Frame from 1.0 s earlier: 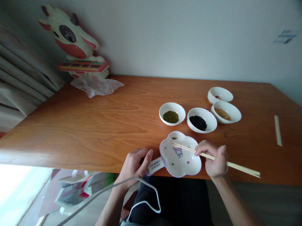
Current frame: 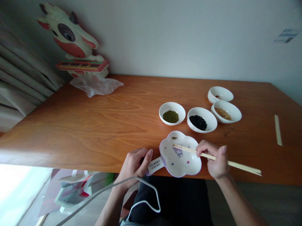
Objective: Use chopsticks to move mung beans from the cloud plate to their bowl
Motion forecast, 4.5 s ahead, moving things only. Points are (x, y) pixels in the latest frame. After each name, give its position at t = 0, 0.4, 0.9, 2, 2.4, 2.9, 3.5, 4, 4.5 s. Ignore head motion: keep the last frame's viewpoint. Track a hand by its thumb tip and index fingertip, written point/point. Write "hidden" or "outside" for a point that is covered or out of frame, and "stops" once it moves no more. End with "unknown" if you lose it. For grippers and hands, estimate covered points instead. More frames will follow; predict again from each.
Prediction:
pair of wooden chopsticks: (217, 159) (223, 159) (217, 159) (229, 151) (228, 135) (219, 127) (224, 125) (222, 136) (220, 141)
left hand: (152, 153)/(144, 165) (151, 153)/(143, 165) (151, 152)/(144, 164) (159, 158)/(158, 154) (156, 150)/(154, 154) (155, 150)/(155, 153) (158, 151)/(154, 164) stops
right hand: (226, 147)/(199, 158) (235, 147)/(203, 158) (224, 147)/(199, 159) (227, 137)/(208, 149) (209, 136)/(207, 137) (212, 121)/(205, 132) (226, 115)/(220, 130) (212, 134)/(206, 143) (207, 137)/(201, 144)

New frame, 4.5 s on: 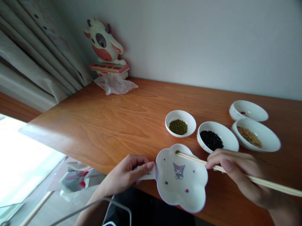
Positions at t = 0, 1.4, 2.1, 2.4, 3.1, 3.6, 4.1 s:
pair of wooden chopsticks: (241, 175) (227, 171) (231, 172) (230, 169) (222, 178) (215, 185) (255, 223)
left hand: (154, 164)/(149, 177) (142, 151)/(139, 167) (143, 150)/(138, 166) (143, 151)/(138, 167) (157, 169)/(161, 160) (146, 168)/(148, 150) (148, 170)/(153, 163)
right hand: (220, 163)/(210, 171) (255, 172)/(213, 173) (255, 167)/(214, 174) (290, 176)/(222, 174) unknown

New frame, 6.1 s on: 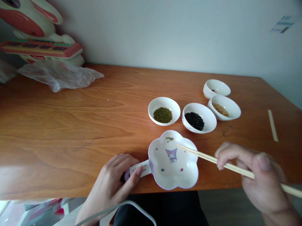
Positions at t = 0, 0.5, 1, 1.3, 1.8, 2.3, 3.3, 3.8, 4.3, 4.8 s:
pair of wooden chopsticks: (241, 171) (229, 164) (223, 160) (221, 158) (228, 157) (225, 161) (230, 157) (208, 134) (231, 142) (226, 141)
right hand: (257, 157)/(223, 171) (243, 149)/(204, 161) (241, 145)/(202, 158) (237, 142)/(201, 157) (252, 142)/(207, 157) (256, 151)/(204, 161) (200, 145)/(207, 158) (171, 129)/(184, 145) (198, 126)/(195, 147) (192, 128)/(191, 145)

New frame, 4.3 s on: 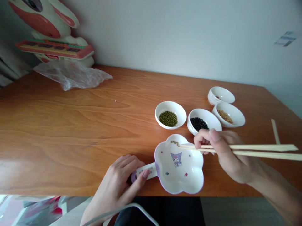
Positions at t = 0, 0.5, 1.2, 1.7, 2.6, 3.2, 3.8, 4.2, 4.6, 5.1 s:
pair of wooden chopsticks: (240, 150) (235, 148) (239, 134) (265, 144) (231, 153) (230, 154) (232, 156) (230, 155) stops
left hand: (146, 172)/(145, 179) (147, 172)/(145, 178) (147, 173)/(146, 177) (167, 144)/(156, 152) stops
right hand: (208, 132)/(202, 152) (201, 133)/(198, 150) (199, 127)/(200, 139) (224, 124)/(215, 144) (199, 135)/(204, 153) (196, 136)/(201, 152) (203, 135)/(207, 155) (199, 135)/(204, 153) stops

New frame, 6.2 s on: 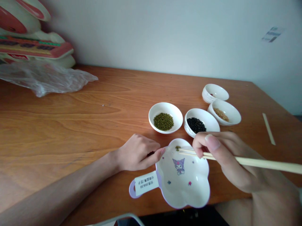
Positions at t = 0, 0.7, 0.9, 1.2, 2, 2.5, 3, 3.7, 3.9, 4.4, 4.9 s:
pair of wooden chopsticks: (242, 161) (242, 161) (242, 160) (251, 149) (245, 152) (233, 150) (252, 140) (246, 150) (240, 148) (245, 151) (236, 146)
right hand: (202, 141)/(205, 160) (198, 142)/(204, 160) (202, 139)/(206, 161) (262, 118)/(229, 152) (202, 133)/(205, 155) (196, 133)/(203, 156) (236, 110)/(222, 146) (206, 133)/(207, 151) (204, 134)/(205, 152) (207, 133)/(208, 155) (200, 131)/(204, 152)

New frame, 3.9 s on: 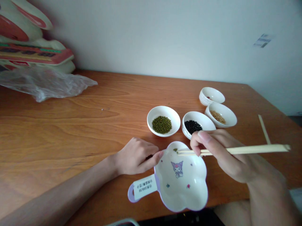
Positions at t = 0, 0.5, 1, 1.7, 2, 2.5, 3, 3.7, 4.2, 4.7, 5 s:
pair of wooden chopsticks: (234, 151) (238, 153) (230, 149) (246, 135) (244, 153) (235, 152) (229, 150) (247, 133) (241, 148) (229, 145) (226, 142)
right hand: (199, 137)/(201, 155) (202, 136)/(205, 157) (196, 134)/(201, 155) (244, 105)/(217, 138) (203, 137)/(206, 158) (196, 137)/(203, 157) (194, 136)/(202, 154) (256, 98)/(220, 138) (210, 131)/(207, 154) (202, 129)/(200, 151) (202, 128)/(199, 150)

